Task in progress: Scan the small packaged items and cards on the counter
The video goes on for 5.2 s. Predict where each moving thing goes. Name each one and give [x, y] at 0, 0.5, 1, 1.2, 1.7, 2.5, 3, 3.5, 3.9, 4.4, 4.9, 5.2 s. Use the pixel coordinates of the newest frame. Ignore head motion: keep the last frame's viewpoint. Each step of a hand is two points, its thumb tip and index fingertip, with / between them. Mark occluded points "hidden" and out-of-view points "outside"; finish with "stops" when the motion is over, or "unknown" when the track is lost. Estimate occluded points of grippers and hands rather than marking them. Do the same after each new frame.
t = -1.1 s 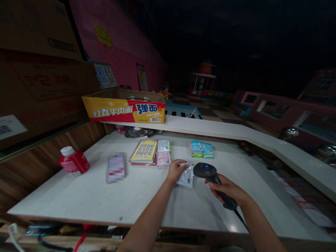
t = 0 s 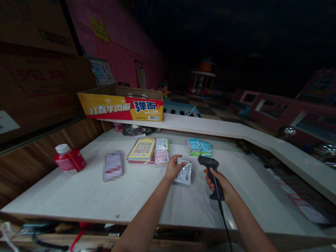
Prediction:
white sachet: [183, 172] [184, 172] [191, 153] [195, 148] [204, 141] [206, 144] stops
white sachet: [162, 144] [162, 144] [162, 144] [162, 144] [162, 144] [162, 144] [162, 144] [162, 144] [165, 141] [179, 137] [182, 157] [184, 159]
left hand: [187, 163]/[182, 157] [184, 161]/[181, 162] [191, 154]/[187, 152] [195, 146]/[190, 147] [204, 140]/[200, 139] [205, 149]/[205, 145] [173, 150]/[174, 147] [168, 146]/[164, 145] [167, 145]/[161, 140] [175, 142]/[175, 141] [181, 158]/[178, 158] [180, 158]/[179, 159]
right hand: [209, 168]/[206, 172] [217, 169]/[211, 171] [216, 167]/[211, 170] [216, 167]/[211, 169] [215, 165]/[210, 169] [215, 166]/[210, 168] [214, 169]/[210, 170] [214, 169]/[210, 170] [214, 168]/[210, 170] [214, 168]/[210, 170] [213, 169]/[209, 171] [206, 172]/[203, 175]

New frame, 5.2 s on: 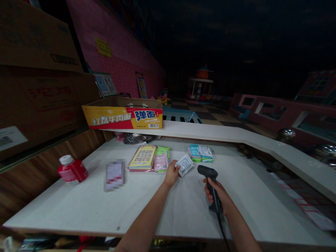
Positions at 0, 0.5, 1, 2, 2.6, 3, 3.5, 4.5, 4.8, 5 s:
black barcode scanner: [212, 185] [214, 196] [214, 184] [215, 181] [216, 182] [216, 183] [216, 183] [208, 189] [205, 197] [206, 198]
white sachet: [185, 165] [185, 165] [185, 165] [196, 146] stops
pink sachet: [161, 162] [161, 162] [161, 162] [161, 162] [161, 162] [161, 162] [167, 161] [173, 165] stops
left hand: [181, 165]/[180, 166] [180, 166]/[181, 166] [180, 163]/[180, 167] [193, 147]/[192, 148] [188, 154]/[186, 149] [165, 162]/[160, 159] [167, 166]/[161, 157] [169, 162]/[170, 164] stops
right hand: [207, 178]/[205, 182] [205, 195]/[209, 199] [214, 176]/[208, 180] [217, 173]/[211, 177] [216, 174]/[211, 177] [216, 176]/[211, 178] [216, 176]/[212, 178] [205, 181]/[201, 186] [200, 193]/[198, 196] [200, 192]/[200, 197]

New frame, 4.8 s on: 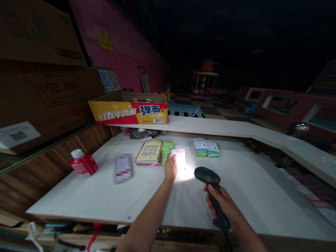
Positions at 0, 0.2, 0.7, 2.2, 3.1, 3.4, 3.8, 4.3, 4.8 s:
black barcode scanner: [213, 190] [213, 191] [218, 182] [222, 175] stops
pink sachet: [178, 159] [178, 159] [179, 159] [211, 143] stops
left hand: [174, 156]/[175, 158] [174, 156]/[175, 157] [174, 155]/[175, 158] [207, 143]/[206, 141] [208, 148]/[207, 143] [208, 148]/[208, 143] [194, 150]/[194, 146] [173, 154]/[170, 149] [174, 149]/[168, 146]
right hand: [207, 186]/[205, 190] [208, 185]/[206, 190] [216, 174]/[210, 179] [222, 166]/[217, 170] [221, 166]/[216, 170] [222, 166]/[216, 169] [222, 168]/[217, 171] stops

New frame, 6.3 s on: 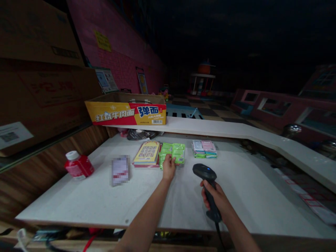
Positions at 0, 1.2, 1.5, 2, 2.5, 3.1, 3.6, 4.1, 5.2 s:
black barcode scanner: [209, 186] [223, 178] [223, 178] [223, 177] [223, 179] [224, 179] [224, 180] [210, 186] [220, 180]
green sachet: [178, 153] [191, 146] [197, 142] stops
green sachet: [163, 160] [163, 160] [163, 160] [163, 160] [163, 160] [172, 158] [177, 159] stops
left hand: [176, 157]/[173, 159] [189, 147]/[187, 149] [195, 142]/[194, 143] [194, 144]/[192, 143] [174, 161]/[172, 156] [172, 164]/[169, 156] [172, 159]/[171, 159] stops
right hand: [203, 181]/[202, 185] [223, 170]/[218, 173] [223, 169]/[217, 172] [223, 169]/[217, 172] [222, 171]/[218, 173] [223, 172]/[219, 174] [224, 173]/[219, 175] [205, 181]/[202, 183] [220, 172]/[215, 175]

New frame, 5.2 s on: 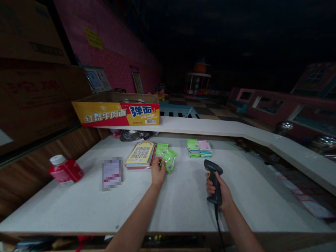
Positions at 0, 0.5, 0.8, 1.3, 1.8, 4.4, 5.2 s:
black barcode scanner: [214, 180] [216, 177] [215, 176] [215, 177] [214, 177] [199, 187] [215, 177]
green sachet: [169, 160] [190, 151] [201, 143] [202, 142] stops
green sachet: [162, 148] [162, 148] [162, 148] [162, 148] [162, 148] [169, 155] [168, 155]
left hand: [164, 160]/[164, 162] [186, 151]/[183, 153] [199, 144]/[196, 143] [200, 142]/[199, 140] [197, 143]/[196, 144] [165, 158]/[166, 159] [165, 156]/[165, 159]
right hand: [214, 171]/[209, 175] [217, 170]/[211, 172] [217, 168]/[210, 172] [215, 167]/[210, 172] [215, 168]/[210, 172] [191, 184]/[193, 188] [215, 170]/[210, 172]

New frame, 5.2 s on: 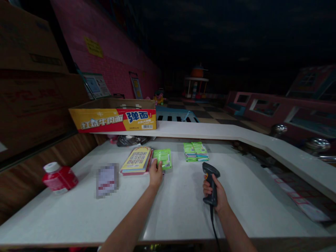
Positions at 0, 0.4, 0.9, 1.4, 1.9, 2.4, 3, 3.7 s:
black barcode scanner: [212, 183] [211, 181] [210, 180] [210, 181] [211, 181] [212, 183] [212, 184] [191, 196]
green sachet: [165, 160] [181, 151] [188, 145] [190, 147] stops
pink sachet: [156, 166] [156, 166] [156, 166] [156, 166] [156, 166] [162, 165] [169, 166] [162, 164]
left hand: [162, 162]/[161, 165] [179, 150]/[176, 153] [185, 145]/[184, 145] unknown
right hand: [211, 175]/[207, 177] [211, 173]/[206, 176] [210, 172]/[205, 176] [210, 172]/[205, 176] [210, 174]/[206, 177] [212, 176]/[208, 178] [212, 177]/[209, 179] [186, 188]/[184, 193]

